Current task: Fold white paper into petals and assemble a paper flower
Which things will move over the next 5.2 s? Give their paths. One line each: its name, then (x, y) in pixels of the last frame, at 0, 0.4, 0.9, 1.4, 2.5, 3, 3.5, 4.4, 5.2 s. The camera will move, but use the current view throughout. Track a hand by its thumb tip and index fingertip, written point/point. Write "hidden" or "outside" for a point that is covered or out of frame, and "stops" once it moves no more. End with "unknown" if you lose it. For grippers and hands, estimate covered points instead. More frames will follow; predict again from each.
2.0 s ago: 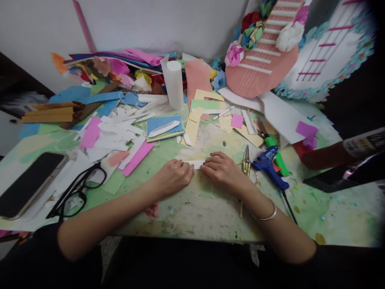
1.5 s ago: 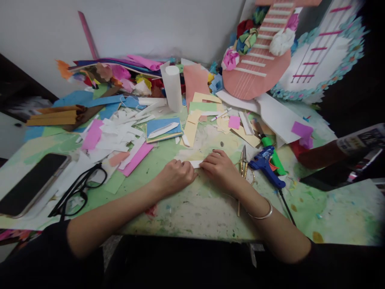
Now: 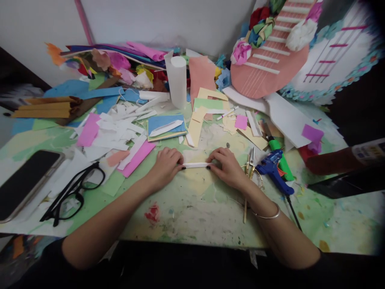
left hand: (184, 164)/(181, 165) (184, 165)/(185, 165) (182, 161)/(183, 164) (179, 159)/(184, 157) (179, 169)/(185, 165) (197, 185)/(199, 165) (208, 187)/(202, 161) (195, 185)/(194, 159) (186, 182)/(174, 159)
right hand: (210, 165)/(209, 164) (212, 167)/(206, 165) (212, 163)/(205, 165) (211, 162)/(206, 163) (213, 161)/(208, 160) (213, 161)/(207, 160) (212, 159)/(209, 159) (191, 180)/(200, 160) (196, 179)/(211, 161)

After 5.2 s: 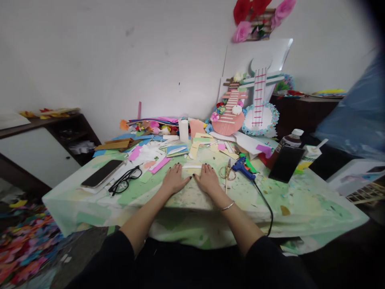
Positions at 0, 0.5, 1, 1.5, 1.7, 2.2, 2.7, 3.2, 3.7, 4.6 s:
accordion-folded white paper strip: (191, 167) (191, 165) (192, 166) (197, 157) (197, 158) (202, 155) (197, 162) (197, 166) (201, 159) (199, 160)
pleated white paper petal with pointed ends: (177, 149) (177, 149) (179, 150) (179, 150) (179, 150) (200, 165) (197, 167) (196, 168) (197, 166) (198, 163)
left hand: (189, 176)/(182, 165) (179, 163)/(179, 159) (177, 153)/(174, 151) (177, 153)/(179, 153) (174, 152)/(177, 152) (194, 167)/(197, 167) (190, 167)/(192, 164) (190, 169)/(192, 169) (189, 167)/(193, 163) (189, 163)/(191, 163)
right hand: (195, 174)/(204, 164) (199, 173)/(202, 165) (204, 168)/(200, 168) (206, 158)/(207, 160) (206, 158)/(207, 159) (210, 156)/(211, 155) (204, 161)/(205, 162) (205, 167)/(202, 167) (210, 158)/(210, 158) (210, 161)/(209, 160)

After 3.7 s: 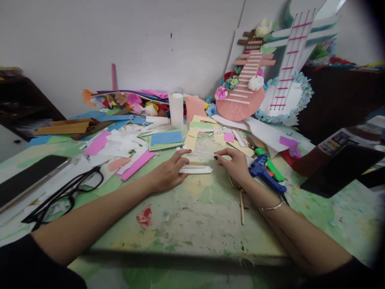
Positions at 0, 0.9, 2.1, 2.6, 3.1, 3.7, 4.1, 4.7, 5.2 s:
accordion-folded white paper strip: (202, 157) (199, 160) (199, 172) (199, 175) (199, 176) (197, 177) (198, 176) (199, 172) (197, 177)
pleated white paper petal with pointed ends: (196, 169) (197, 165) (199, 178) (198, 182) stops
left hand: (184, 171)/(189, 166) (183, 164)/(187, 164) (188, 175)/(195, 172) (191, 191)/(199, 171) (191, 179)/(195, 175) (191, 176)/(190, 177) (190, 176)/(189, 177) (192, 170)/(184, 179) (189, 172)/(186, 174)
right hand: (216, 157)/(216, 156) (216, 159)/(213, 158) (209, 173)/(205, 173) (208, 176)/(204, 174) (208, 177)/(204, 177) (207, 176)/(203, 179) (206, 173)/(208, 178) (209, 169)/(210, 173) (209, 176)/(211, 179)

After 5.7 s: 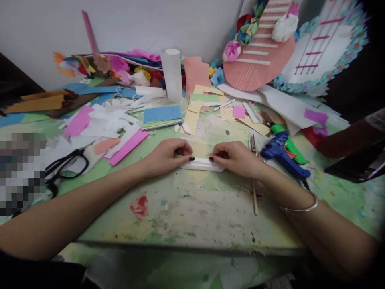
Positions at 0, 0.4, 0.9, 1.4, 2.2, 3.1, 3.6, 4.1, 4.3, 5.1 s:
accordion-folded white paper strip: (201, 161) (200, 162) (197, 163) (197, 166) (196, 165) (194, 169) (195, 169) (196, 164) (196, 160) (196, 153)
pleated white paper petal with pointed ends: (202, 166) (202, 167) (198, 168) (196, 170) (197, 169) (194, 171) (195, 170) (196, 166) (196, 162) (197, 155)
left hand: (192, 157)/(191, 157) (191, 160)/(188, 161) (188, 161)/(193, 158) (190, 167)/(194, 159) (188, 167)/(192, 164) (188, 173)/(190, 173) (184, 171)/(185, 171) (182, 167)/(186, 167) (183, 160)/(187, 159) (187, 156)/(187, 162)
right hand: (214, 159)/(215, 163) (211, 162)/(209, 160) (209, 162)/(203, 162) (210, 162)/(202, 162) (206, 166)/(205, 165) (206, 173)/(200, 176) (209, 173)/(206, 173) (207, 169)/(203, 167) (206, 162)/(201, 164) (210, 154)/(202, 151)

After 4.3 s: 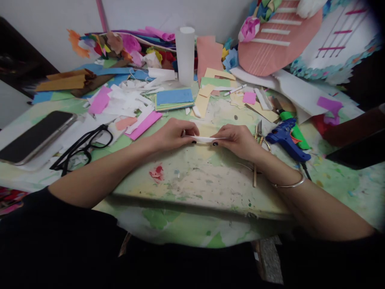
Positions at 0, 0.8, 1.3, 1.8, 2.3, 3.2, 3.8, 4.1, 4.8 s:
accordion-folded white paper strip: (205, 140) (206, 133) (200, 128) (194, 120) (187, 114) (198, 121) (198, 123) (197, 123) (174, 101)
pleated white paper petal with pointed ends: (205, 141) (206, 135) (200, 129) (194, 121) (187, 115) (197, 122) (196, 124) (196, 124) (174, 102)
left hand: (194, 139)/(197, 138) (197, 135)/(197, 141) (206, 134)/(206, 134) (197, 123)/(196, 125) (194, 116)/(193, 120) (198, 126)/(199, 128) (200, 125)/(200, 129) (200, 126)/(201, 129) (175, 101)/(175, 103)
right hand: (214, 142)/(210, 143) (218, 135)/(210, 132) (207, 141)/(208, 146) (202, 107)/(202, 113) (197, 112)/(197, 111) (202, 128)/(199, 121) (201, 129)/(194, 122) (201, 130)/(193, 123) (210, 119)/(205, 115)

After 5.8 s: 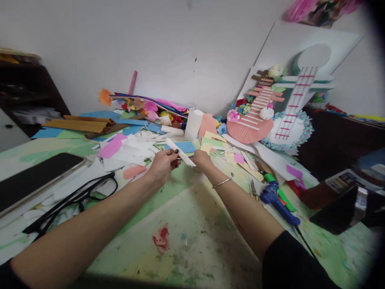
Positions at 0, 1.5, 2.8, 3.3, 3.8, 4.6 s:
accordion-folded white paper strip: (180, 153) (208, 178) (206, 186) (200, 190) stops
pleated white paper petal with pointed ends: (180, 154) (205, 181) (206, 187) (200, 192) stops
left hand: (184, 152)/(180, 155) (206, 178)/(204, 183) (201, 191)/(200, 195) (193, 190)/(196, 189) (202, 200)/(201, 176) (189, 193)/(190, 188)
right hand: (190, 161)/(193, 159) (214, 191)/(210, 184) (210, 189)/(206, 182) (212, 190)/(207, 191) stops

